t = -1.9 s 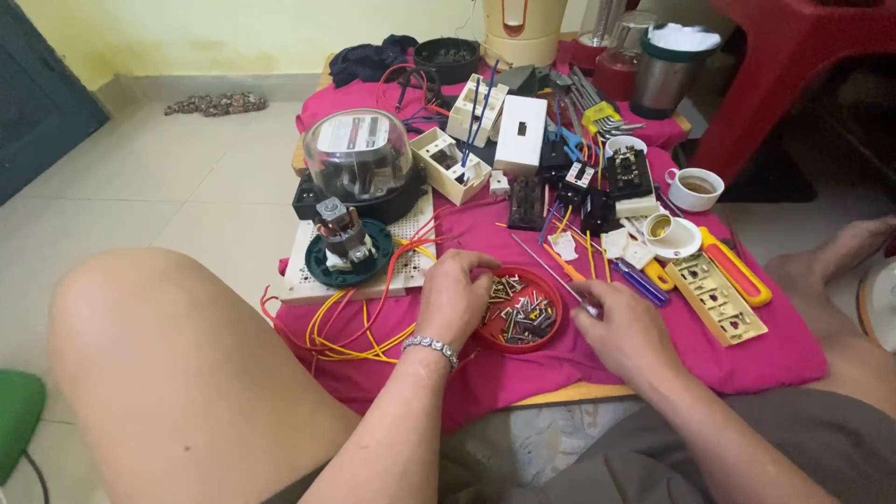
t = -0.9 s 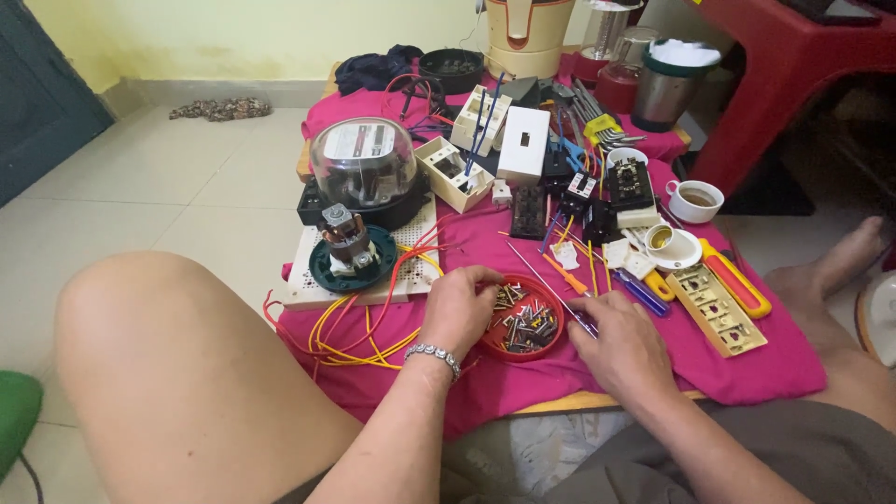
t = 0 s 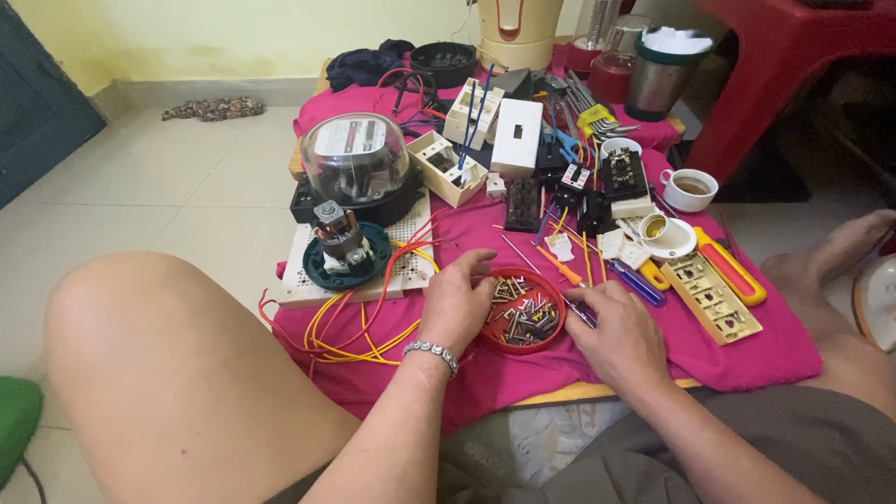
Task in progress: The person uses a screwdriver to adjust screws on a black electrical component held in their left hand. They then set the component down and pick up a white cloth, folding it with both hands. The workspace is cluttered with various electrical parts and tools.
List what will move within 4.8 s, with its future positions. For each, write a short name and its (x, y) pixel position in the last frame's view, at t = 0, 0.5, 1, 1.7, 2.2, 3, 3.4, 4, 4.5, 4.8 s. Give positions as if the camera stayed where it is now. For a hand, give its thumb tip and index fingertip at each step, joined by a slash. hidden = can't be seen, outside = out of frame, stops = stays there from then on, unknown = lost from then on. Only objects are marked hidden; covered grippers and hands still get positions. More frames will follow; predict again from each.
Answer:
left hand: (488, 286)/(495, 257) (490, 287)/(491, 266) (495, 275)/(494, 267) (502, 275)/(497, 260) (510, 276)/(501, 264) (497, 245)/(495, 274) (491, 241)/(494, 270) (487, 243)/(482, 282) stops
right hand: (574, 320)/(568, 299) (570, 319)/(566, 299) (576, 301)/(571, 295) (571, 302)/(568, 297) (585, 299)/(575, 294) (597, 250)/(590, 243) (623, 199)/(670, 175) (624, 199)/(646, 194) (641, 181)/(655, 178) (646, 177)/(658, 173)

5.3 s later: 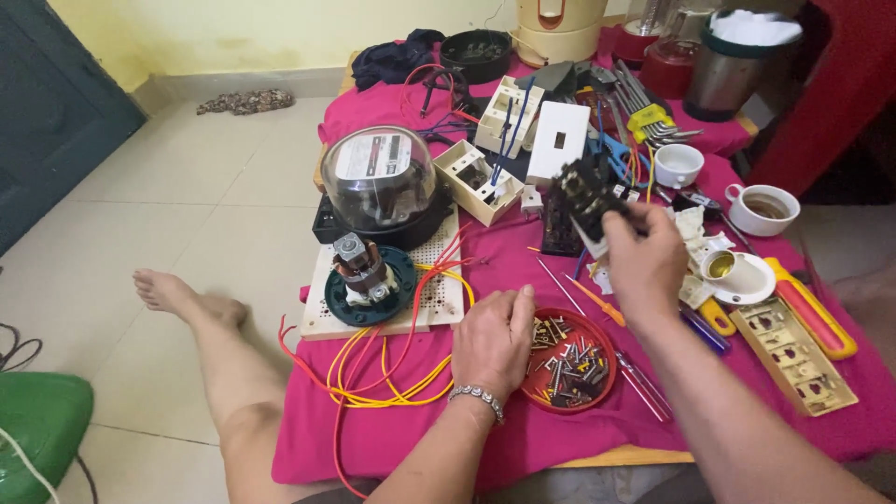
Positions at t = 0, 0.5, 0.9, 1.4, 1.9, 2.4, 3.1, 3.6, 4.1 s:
black and cream electrical switch block: (592, 203) (589, 226) stops
white bulb holder with brass socket: (736, 274) (736, 274) (735, 271) (804, 251) (732, 271) (726, 272) (734, 268) stops
red bowl of screws: (566, 361) (566, 361) (566, 361) (566, 361) (566, 361) (564, 360) (536, 290) (528, 257) (532, 208)
left hand: (529, 288)/(521, 326) (532, 292)/(523, 328) (528, 295)/(515, 331) (527, 295)/(517, 330) (524, 295)/(515, 330) (539, 313)/(537, 308) (518, 250)/(521, 252) (508, 223)/(506, 217) (657, 128)/(655, 118)
right hand: (602, 219)/(616, 212) (624, 248)/(637, 228) (711, 288)/(743, 251) (840, 238)/(846, 246) (715, 272)/(760, 228) (732, 256)/(747, 237) (734, 224)/(735, 215) (721, 177)/(727, 172) (716, 83)/(738, 56)

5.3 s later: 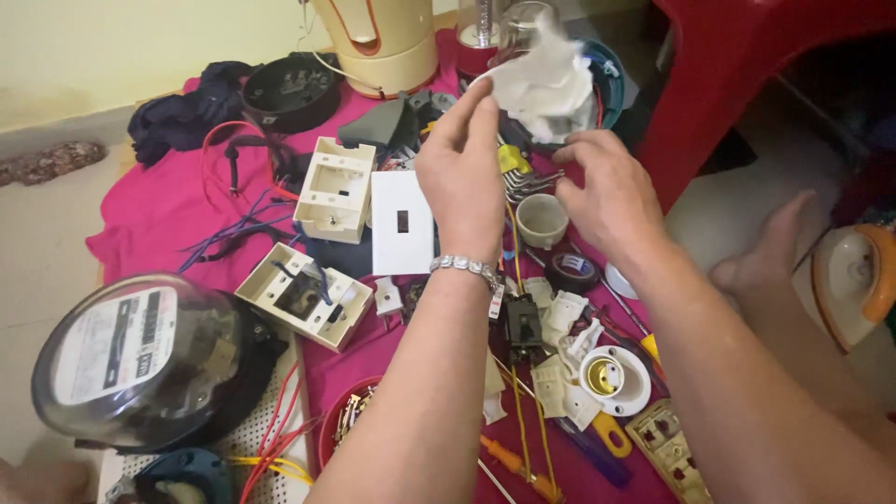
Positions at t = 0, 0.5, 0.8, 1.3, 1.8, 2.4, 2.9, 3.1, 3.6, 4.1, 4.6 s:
smooth white cloth: (539, 88) (518, 113) (526, 119) (549, 150) (486, 188) (497, 186) (500, 208) (495, 194) (507, 174) (516, 173) (499, 232)
crumpled white cloth scrap: (567, 87) (563, 74) (568, 73) (592, 54) (653, 26) (568, 47) (592, 61) (594, 48) (553, 42) (554, 50) (561, 66)
left hand: (488, 105)/(484, 81) (472, 144)/(453, 153) (511, 154)/(503, 143) (500, 173)/(525, 161) (452, 194)/(467, 191) (452, 187)/(469, 182) (454, 223)/(473, 214) (445, 214)/(466, 202) (467, 171)/(484, 165) (483, 164)/(503, 161) (481, 255)/(480, 243)
right hand: (561, 187)/(556, 165) (566, 170)/(561, 144) (564, 160)/(559, 137) (603, 72)/(556, 77) (632, 69)/(635, 46) (600, 48)/(598, 43) (590, 106)/(622, 87) (602, 104)/(638, 77) (540, 56)/(575, 34) (516, 71)/(558, 80) (528, 218)/(524, 256)

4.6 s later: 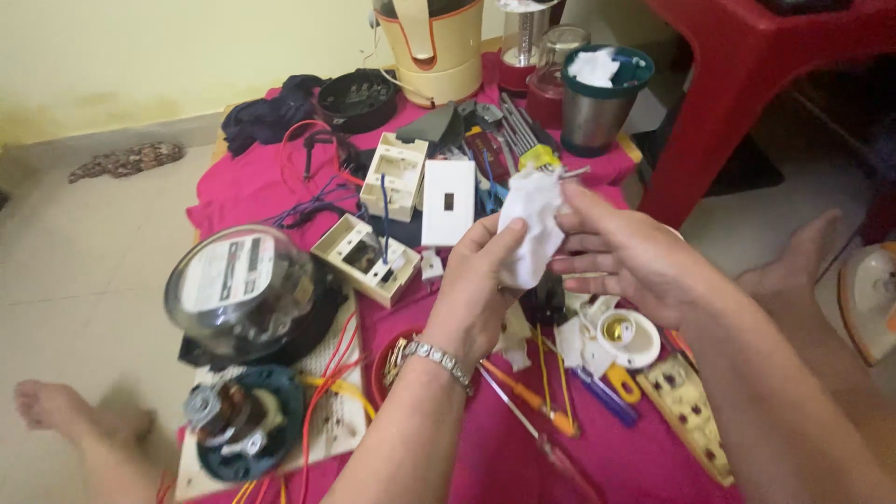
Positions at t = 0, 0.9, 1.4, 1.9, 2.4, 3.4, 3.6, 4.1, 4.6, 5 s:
smooth white cloth: (532, 227) (499, 443) (481, 455) (446, 465) (450, 449) (452, 460) (461, 451) (493, 445) (490, 468) (489, 475)
left hand: (522, 218)/(520, 216) (486, 452)/(476, 424) (443, 448)/(451, 428) (374, 426)/(427, 414) (428, 455)/(424, 399) (408, 437)/(436, 410) (419, 447)/(446, 414) (465, 481)/(463, 423) (466, 462)/(466, 421) (487, 487)/(482, 440)
right hand: (564, 179)/(557, 227) (501, 428)/(502, 396) (502, 431)/(493, 401) (497, 484)/(466, 470) (539, 460)/(489, 426) (480, 477)/(470, 450) (492, 444)/(472, 429) (540, 397)/(527, 388) (512, 424)/(507, 405) (512, 425)/(505, 407)

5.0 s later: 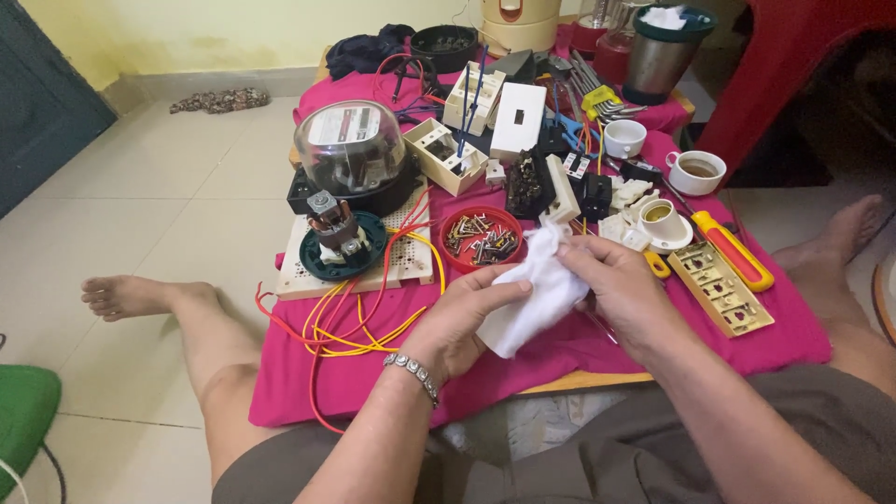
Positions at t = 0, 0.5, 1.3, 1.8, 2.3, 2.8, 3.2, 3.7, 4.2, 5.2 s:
smooth white cloth: (533, 293) (532, 293) (531, 299) (529, 301) (502, 295) (499, 276) (514, 279) (524, 284) stops
left hand: (533, 288)/(529, 272) (526, 277)/(525, 274) (526, 278)/(522, 271) (509, 280)/(504, 277) (475, 252)/(488, 253) (489, 264)/(476, 227) (501, 267)/(491, 224) (513, 281)/(506, 257) (516, 262)/(511, 242) (499, 282)/(492, 258)
right hand: (558, 248)/(552, 246) (555, 252)/(549, 250) (553, 253)/(547, 252) (550, 260)/(553, 245) (526, 289)/(519, 268) (559, 267)/(544, 229) (540, 239)/(522, 244) (532, 272)/(531, 241) (550, 281)/(527, 269) (537, 277)/(538, 265)

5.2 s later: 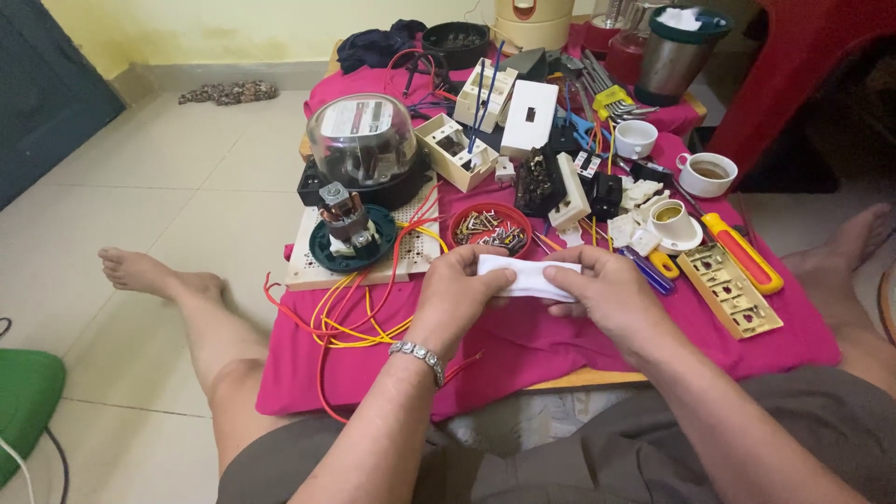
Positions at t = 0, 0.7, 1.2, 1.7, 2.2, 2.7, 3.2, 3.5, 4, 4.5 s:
smooth white cloth: (529, 277) (545, 283) (526, 268) (505, 257) (526, 259) (533, 261) (532, 263) (539, 265) (534, 280) (525, 261)
left hand: (508, 277)/(501, 253) (546, 286)/(540, 266) (516, 275)/(518, 256) (535, 268)/(508, 245) (511, 249)/(516, 240) (515, 252)/(516, 244) (515, 253)/(517, 246) (514, 246)/(515, 243) (531, 262)/(528, 249) (513, 249)/(514, 237)
right hand: (546, 272)/(546, 261) (559, 280)/(564, 274) (546, 259)/(536, 255) (548, 215)/(521, 245) (540, 248)/(539, 241) (546, 244)/(543, 248) (543, 246)/(540, 246) (550, 247)/(546, 246) (535, 261)/(532, 256) (523, 272)/(531, 262)

